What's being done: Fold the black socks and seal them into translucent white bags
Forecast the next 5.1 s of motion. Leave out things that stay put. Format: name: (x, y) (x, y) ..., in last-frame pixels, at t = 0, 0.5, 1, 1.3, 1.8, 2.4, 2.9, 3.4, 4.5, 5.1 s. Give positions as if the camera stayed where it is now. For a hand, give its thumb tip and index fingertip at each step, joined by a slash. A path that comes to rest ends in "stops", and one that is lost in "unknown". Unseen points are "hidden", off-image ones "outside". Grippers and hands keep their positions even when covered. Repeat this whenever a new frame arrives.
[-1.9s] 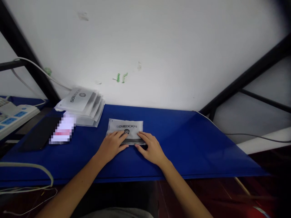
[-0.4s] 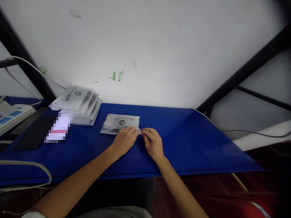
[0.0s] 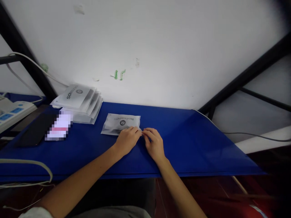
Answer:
translucent white ROCKBROS zip bag: (121, 124) (121, 124) (121, 124) (123, 124) (126, 124) (124, 127) (125, 127) (125, 126) (126, 128) (125, 131)
black sock-like fabric piece: (119, 128) (120, 128) (123, 128) (129, 130) (126, 129) (124, 132) (125, 132) (125, 131) (126, 133) (126, 136)
left hand: (140, 134)/(138, 135) (136, 134)/(135, 136) (131, 134)/(130, 136) (126, 134)/(127, 136) (108, 133)/(109, 133) (108, 139)/(110, 136) (108, 139)/(111, 136) (109, 136)/(111, 132) (112, 118)/(111, 117) (109, 118)/(111, 119)
right hand: (145, 133)/(140, 132) (145, 133)/(140, 132) (142, 134)/(137, 133) (146, 134)/(140, 134) (147, 133)/(143, 134) (141, 133)/(139, 131) (140, 134)/(138, 133) (139, 132)/(138, 134) (138, 119)/(137, 118) (141, 120)/(138, 119)

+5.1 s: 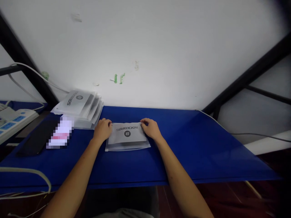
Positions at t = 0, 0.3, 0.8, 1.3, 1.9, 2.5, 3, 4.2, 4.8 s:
translucent white ROCKBROS zip bag: (127, 136) (127, 137) (127, 136) (128, 133) (118, 117) (108, 135) (91, 156) (67, 156) (72, 156)
left hand: (110, 123)/(112, 123) (110, 125)/(111, 126) (108, 120)/(111, 121) (106, 117)/(109, 117) (88, 98)/(91, 96) (118, 147)/(119, 137) (105, 157)/(110, 153) (89, 147)/(91, 144) (98, 145)/(98, 141)
right hand: (142, 124)/(139, 122) (142, 124)/(140, 124) (149, 121)/(146, 121) (157, 118)/(154, 117) (158, 96)/(157, 93) (141, 127)/(138, 126) (140, 129)/(137, 128) (138, 131)/(135, 130) (134, 133)/(131, 131)

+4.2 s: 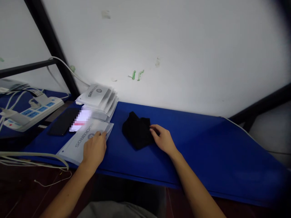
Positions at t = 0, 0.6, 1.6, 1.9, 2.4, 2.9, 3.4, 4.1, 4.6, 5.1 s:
black sock-like fabric piece: (138, 131) (138, 131) (136, 131) (135, 130) (138, 129) (139, 129) (136, 130) (139, 131) (143, 134) (146, 136)
left hand: (104, 137)/(106, 135) (112, 137)/(112, 133) (131, 143)/(131, 133) (131, 142)/(130, 133) (131, 142)/(131, 133) (131, 143)/(131, 133) (131, 143)/(132, 133) (135, 145)/(138, 136) (133, 130)/(134, 119) (130, 129)/(131, 130)
right hand: (152, 129)/(148, 128) (148, 131)/(144, 128) (146, 132)/(144, 127) (146, 132)/(145, 127) (145, 133)/(144, 125) (146, 134)/(145, 125) (146, 133)/(144, 128) (153, 133)/(146, 130) (150, 137)/(152, 136) (159, 138)/(156, 136)

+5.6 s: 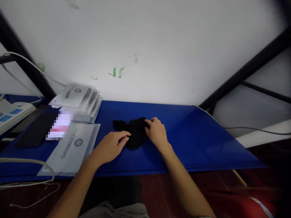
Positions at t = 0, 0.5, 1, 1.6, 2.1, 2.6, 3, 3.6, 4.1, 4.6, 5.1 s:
black sock-like fabric piece: (134, 132) (133, 134) (130, 126) (131, 138) (139, 147) (141, 148) (131, 142) (128, 140) (130, 126) (132, 122) (132, 126)
left hand: (126, 135)/(131, 133) (123, 135)/(128, 131) (104, 122)/(108, 119) (120, 141)/(119, 136) (130, 144)/(131, 140) (128, 139)/(129, 146) (103, 128)/(99, 122) (106, 135)/(108, 133) (93, 102)/(97, 95) (116, 118)/(117, 114) (104, 122)/(108, 121)
right hand: (146, 127)/(145, 121) (141, 131)/(131, 126) (156, 122)/(148, 119) (144, 137)/(143, 133) (151, 127)/(145, 123) (152, 136)/(150, 137) (150, 125)/(150, 126) (138, 151)/(140, 148) (166, 109)/(163, 109) (144, 120)/(144, 118) (148, 123)/(149, 127)

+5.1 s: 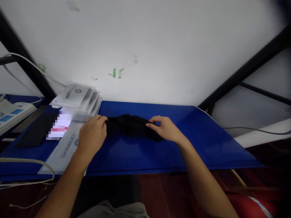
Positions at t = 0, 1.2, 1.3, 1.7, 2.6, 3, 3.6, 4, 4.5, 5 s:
black sock-like fabric piece: (132, 126) (129, 138) (129, 134) (139, 143) (129, 140) (130, 134) stops
left hand: (104, 122)/(108, 121) (99, 156)/(111, 150) (99, 151)/(108, 149) (99, 115)/(108, 108) (120, 137)/(119, 127) (127, 143)/(122, 130) (125, 142)/(121, 129) (123, 141)/(121, 130) stops
right hand: (148, 123)/(148, 127) (156, 148)/(150, 148) (157, 144)/(150, 145) (166, 118)/(165, 118) (148, 128)/(140, 122) (135, 137)/(134, 126) (133, 138)/(132, 126) (133, 138)/(133, 127) (134, 138)/(133, 128) (130, 158)/(128, 142)

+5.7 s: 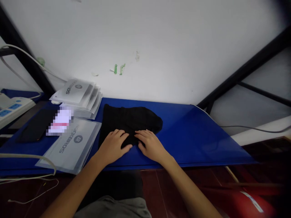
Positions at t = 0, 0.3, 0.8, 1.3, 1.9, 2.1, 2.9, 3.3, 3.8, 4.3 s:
black sock-like fabric piece: (129, 125) (129, 125) (129, 125) (130, 126) (131, 125) (131, 125) (132, 125) (133, 131) stops
left hand: (129, 143)/(128, 134) (126, 140)/(127, 140) (109, 144)/(116, 137) (101, 141)/(106, 139) (123, 143)/(121, 129) (121, 139)/(120, 129) (109, 136)/(116, 134) (104, 145)/(111, 144) (111, 124)/(111, 116) (125, 137)/(120, 124)
right hand: (139, 142)/(132, 137) (136, 144)/(132, 135) (147, 141)/(138, 138) (150, 141)/(144, 139) (134, 140)/(133, 128) (138, 138)/(134, 129) (150, 136)/(140, 132) (154, 143)/(143, 138) (149, 121)/(145, 113) (138, 133)/(137, 122)

